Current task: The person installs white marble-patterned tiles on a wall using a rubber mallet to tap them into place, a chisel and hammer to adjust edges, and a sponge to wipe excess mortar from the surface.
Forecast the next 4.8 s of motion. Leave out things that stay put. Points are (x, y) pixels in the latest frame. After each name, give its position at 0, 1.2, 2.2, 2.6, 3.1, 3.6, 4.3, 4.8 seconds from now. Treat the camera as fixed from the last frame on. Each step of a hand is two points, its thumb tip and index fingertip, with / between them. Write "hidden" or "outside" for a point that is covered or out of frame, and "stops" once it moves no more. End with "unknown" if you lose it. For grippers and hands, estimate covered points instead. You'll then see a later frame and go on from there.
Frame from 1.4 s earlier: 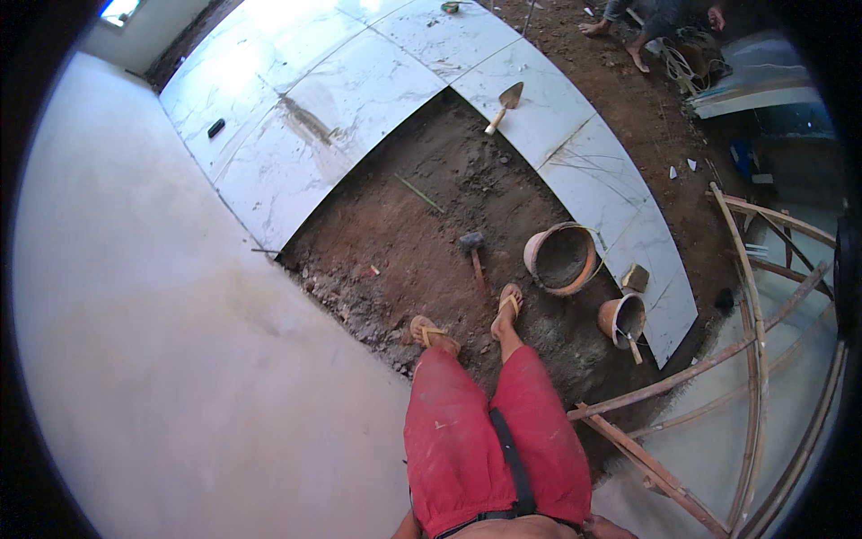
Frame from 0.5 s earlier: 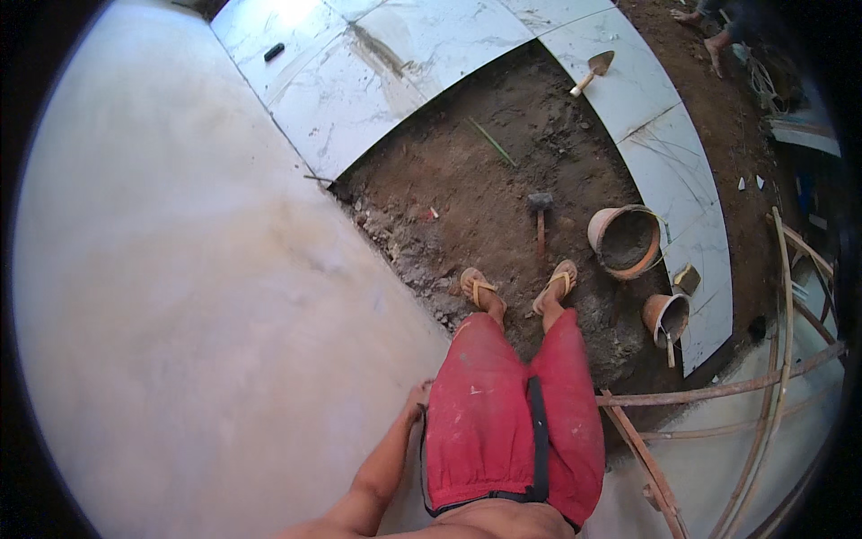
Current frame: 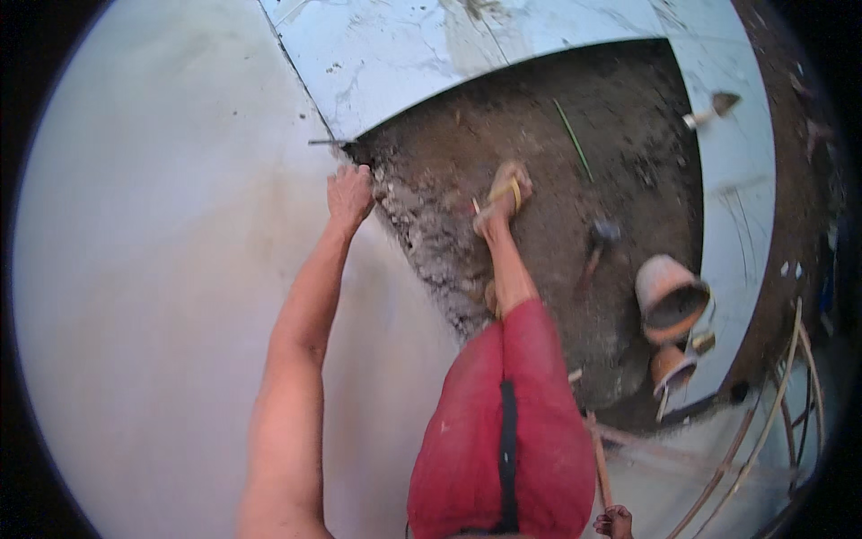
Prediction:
short metal stake: (327, 141) (324, 137) (348, 157) (357, 165) (352, 204) (426, 267) (421, 264) hidden
left hand: (362, 182)/(359, 169) (314, 163)/(314, 165) (342, 173)/(340, 173) (354, 176)/(358, 178) (362, 208)/(358, 221) (447, 284)/(449, 289) (427, 277)/(421, 268) (525, 272)/(527, 254)
right hand: (598, 492)/(602, 486) (616, 460)/(607, 465) (566, 440)/(562, 441) (557, 455)/(556, 455) (539, 438)/(539, 435) (555, 467)/(553, 466) (570, 365)/(575, 367) (562, 380)/(562, 379)

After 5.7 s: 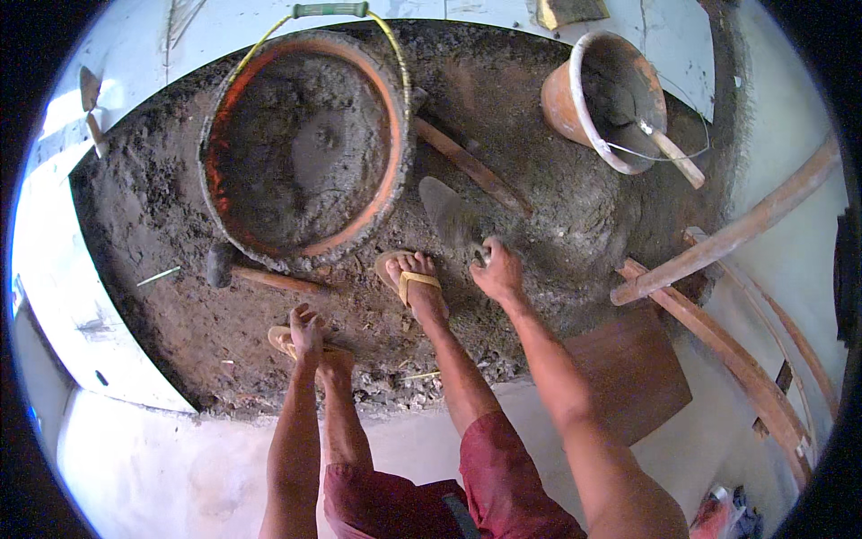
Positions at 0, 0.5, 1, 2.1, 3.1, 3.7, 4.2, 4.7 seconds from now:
rubber mallet with wooden handle: (253, 275) (250, 269) (247, 273) (194, 356) (113, 232) (202, 90) (238, 92) (197, 108)
steel hammer with wooden handle: (461, 158) (461, 158) (461, 158) (461, 158) (479, 346) (235, 167) hidden hidden
left hand: (317, 316)/(305, 303) (298, 271)/(287, 280) (304, 278)/(287, 287) (225, 409)/(221, 405) (136, 287)/(135, 275) (182, 158)/(189, 146) (215, 143)/(229, 127) (131, 83)/(137, 70)
right hand: (474, 257)/(486, 247) (456, 117)/(466, 110) outside (476, 247)/(485, 225) (486, 339)/(495, 328) (259, 223)/(278, 212) (185, 69)/(193, 59) (205, 7)/outside

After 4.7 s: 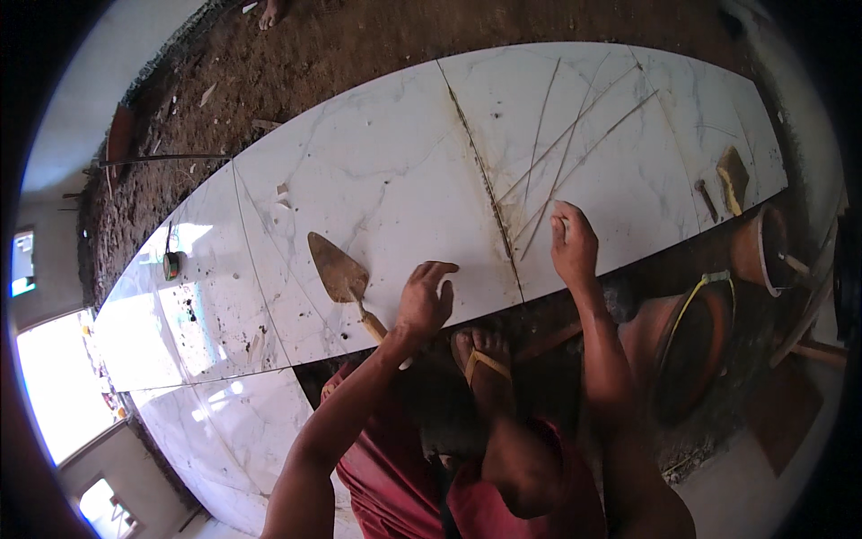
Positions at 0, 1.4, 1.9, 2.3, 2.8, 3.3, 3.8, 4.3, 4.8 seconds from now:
long metal rod with string tied on: (162, 158) (157, 156) (157, 157) (152, 154) (146, 151) (131, 135) (233, 13) outside outside
left hand: (446, 284)/(452, 270) (189, 150)/(190, 151) (176, 152)/(180, 152) (173, 146)/(177, 145) (161, 141)/(163, 139) (85, 143)/(87, 129) outside outside outside
right hand: (557, 219)/(557, 208) (487, 54)/(496, 57) (565, 130)/(568, 133) (580, 178)/(584, 180) (590, 194)/(594, 195) (602, 227)/(605, 227) (585, 275)/(589, 279) (571, 359)/(571, 357) (575, 398)/(581, 387)

